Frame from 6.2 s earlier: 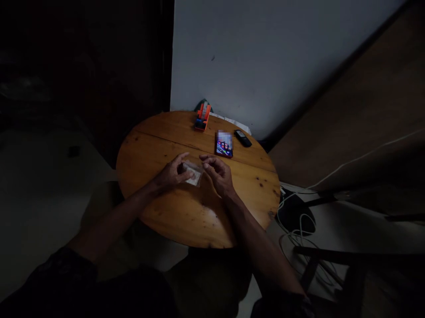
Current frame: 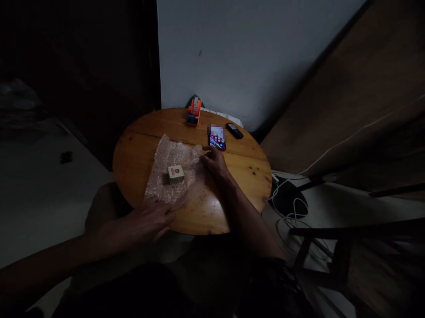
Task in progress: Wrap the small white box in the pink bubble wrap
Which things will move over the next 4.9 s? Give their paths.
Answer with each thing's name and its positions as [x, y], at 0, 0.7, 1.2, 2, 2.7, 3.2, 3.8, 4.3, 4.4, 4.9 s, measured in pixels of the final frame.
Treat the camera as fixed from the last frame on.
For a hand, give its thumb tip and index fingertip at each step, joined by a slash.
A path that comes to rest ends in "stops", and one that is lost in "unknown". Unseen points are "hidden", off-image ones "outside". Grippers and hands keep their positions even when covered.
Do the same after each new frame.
small white box with red logo: [175, 174] [175, 174] [176, 171] [184, 163] stops
pink bubble wrap sheet: [174, 171] [176, 173] [178, 175] [182, 166] [182, 167] [180, 167] stops
left hand: [166, 221]/[169, 222] [169, 188]/[171, 158] [173, 191]/[171, 157] [178, 184]/[174, 152] [178, 183]/[177, 153] [177, 182]/[177, 153] [177, 185]/[177, 153] [179, 170]/[183, 151] [180, 169]/[186, 152] [180, 170]/[187, 157]
right hand: [202, 157]/[201, 149] [204, 157]/[203, 148] [175, 177]/[175, 158] [184, 171]/[186, 152] [182, 171]/[184, 159] [186, 169]/[187, 152] [194, 183]/[189, 153] [189, 178]/[187, 152] [190, 180]/[187, 152] [191, 182]/[186, 155]

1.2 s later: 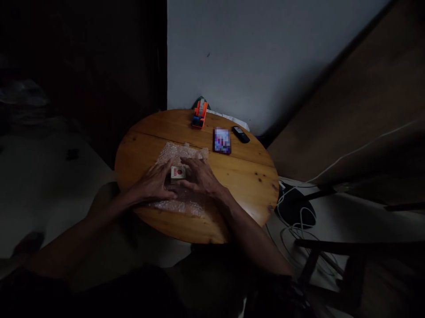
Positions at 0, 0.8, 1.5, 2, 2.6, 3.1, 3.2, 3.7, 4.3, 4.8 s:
small white box with red logo: [178, 174] [186, 166] stops
pink bubble wrap sheet: [180, 178] [184, 169] [185, 170] [182, 170] [182, 170] [180, 170] [180, 170] [181, 172] stops
left hand: [174, 194]/[174, 159] [180, 187]/[177, 155] [180, 187]/[180, 155] [179, 185]/[180, 155] [179, 188]/[180, 156] [181, 173]/[186, 154] [183, 172]/[190, 155] [183, 173]/[191, 160] [182, 172]/[189, 159] [184, 165]/[188, 146]
right hand: [177, 181]/[178, 160] [186, 174]/[189, 154] [184, 174]/[187, 162] [188, 172]/[190, 155] [196, 187]/[192, 155] [191, 182]/[190, 155] [193, 184]/[190, 155] [193, 186]/[189, 158] [194, 185]/[189, 159] [194, 182]/[190, 158]

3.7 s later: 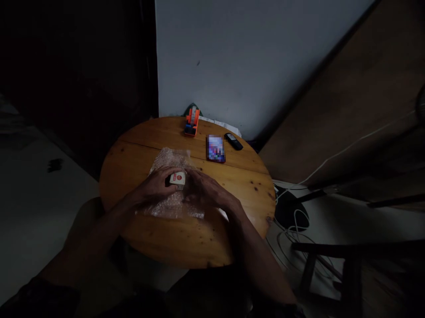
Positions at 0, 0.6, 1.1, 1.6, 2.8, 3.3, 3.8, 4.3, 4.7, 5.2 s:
pink bubble wrap sheet: [173, 185] [174, 184] [174, 186] [170, 184] [174, 184] [180, 173] [181, 172] [181, 176] [182, 177] [181, 180]
left hand: [175, 185]/[183, 171] [174, 184]/[182, 170] [176, 179]/[179, 156] [206, 267]/[221, 253] [158, 213]/[163, 214] [169, 173]/[169, 173] [177, 174]/[174, 164] [180, 178]/[175, 177] [179, 181]/[180, 173] [180, 183]/[180, 178]
right hand: [186, 199]/[181, 169] [188, 198]/[181, 170] [187, 194]/[182, 168] [193, 187]/[188, 181] [180, 182]/[181, 171] [199, 165]/[186, 164] [188, 171]/[193, 167] [189, 173]/[193, 166] [189, 176]/[191, 171] [184, 183]/[187, 175]

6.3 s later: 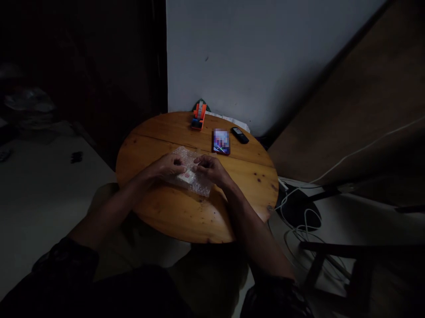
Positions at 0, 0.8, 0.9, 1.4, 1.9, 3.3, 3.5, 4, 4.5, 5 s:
pink bubble wrap sheet: [188, 172] [182, 166] [181, 166] [178, 166] [185, 163] [196, 170] [194, 169] [193, 166] stops
left hand: [186, 170]/[182, 170] [173, 169]/[173, 163] [172, 168]/[170, 160] [168, 171]/[165, 171] [179, 168]/[177, 166] [179, 182]/[183, 183] [183, 178]/[183, 181] [189, 182]/[193, 181] [188, 182]/[196, 180] [187, 175]/[186, 176]
right hand: [191, 167]/[195, 163] [184, 182]/[180, 175] [183, 181]/[180, 175] [184, 179]/[181, 174] [184, 179]/[181, 175] [200, 181]/[214, 174] [199, 182]/[210, 168] [198, 176]/[207, 164] [192, 179]/[199, 165] [191, 181]/[193, 160]

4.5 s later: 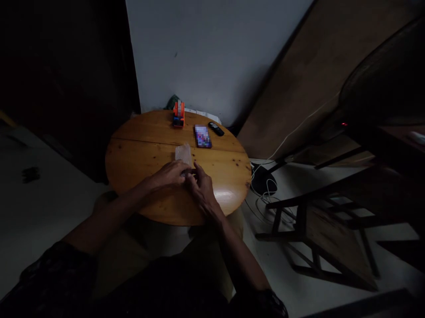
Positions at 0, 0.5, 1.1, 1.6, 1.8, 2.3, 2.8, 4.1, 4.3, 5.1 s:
pink bubble wrap sheet: [184, 161] [184, 162] [185, 165] [186, 167] [185, 168] [185, 164] [185, 166] [187, 164] [186, 167] [183, 176]
left hand: [185, 177]/[191, 174] [183, 171]/[182, 172] [186, 174]/[185, 169] [188, 176]/[189, 167] [187, 176]/[187, 158] [187, 174]/[192, 169] [187, 174]/[192, 169] [185, 175]/[188, 171] [182, 174]/[180, 165] [180, 180]/[183, 168]
right hand: [189, 174]/[191, 161] [187, 176]/[185, 157] [201, 167]/[199, 160] [192, 164]/[186, 164] [189, 167]/[182, 166] [193, 157]/[189, 153] [181, 154]/[186, 155] [183, 154]/[187, 155] [187, 160]/[189, 162] [189, 181]/[182, 178]

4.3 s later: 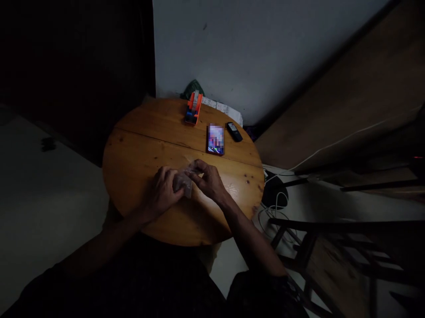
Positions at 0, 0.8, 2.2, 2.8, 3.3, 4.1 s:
small white box with red logo: hidden hidden hidden [181, 183] [183, 179] [186, 177]
pink bubble wrap sheet: [186, 179] [181, 188] [181, 189] [182, 180] [183, 177] [187, 175]
left hand: [181, 185]/[180, 174] [177, 192]/[182, 178] [175, 190]/[188, 180] [182, 176]/[183, 176] [184, 182]/[183, 156] [186, 180]/[185, 155]
right hand: [188, 173]/[190, 174] [186, 196]/[179, 190] [187, 198]/[177, 194] [181, 180]/[188, 158] [189, 168]/[190, 157] [190, 161]/[191, 151]

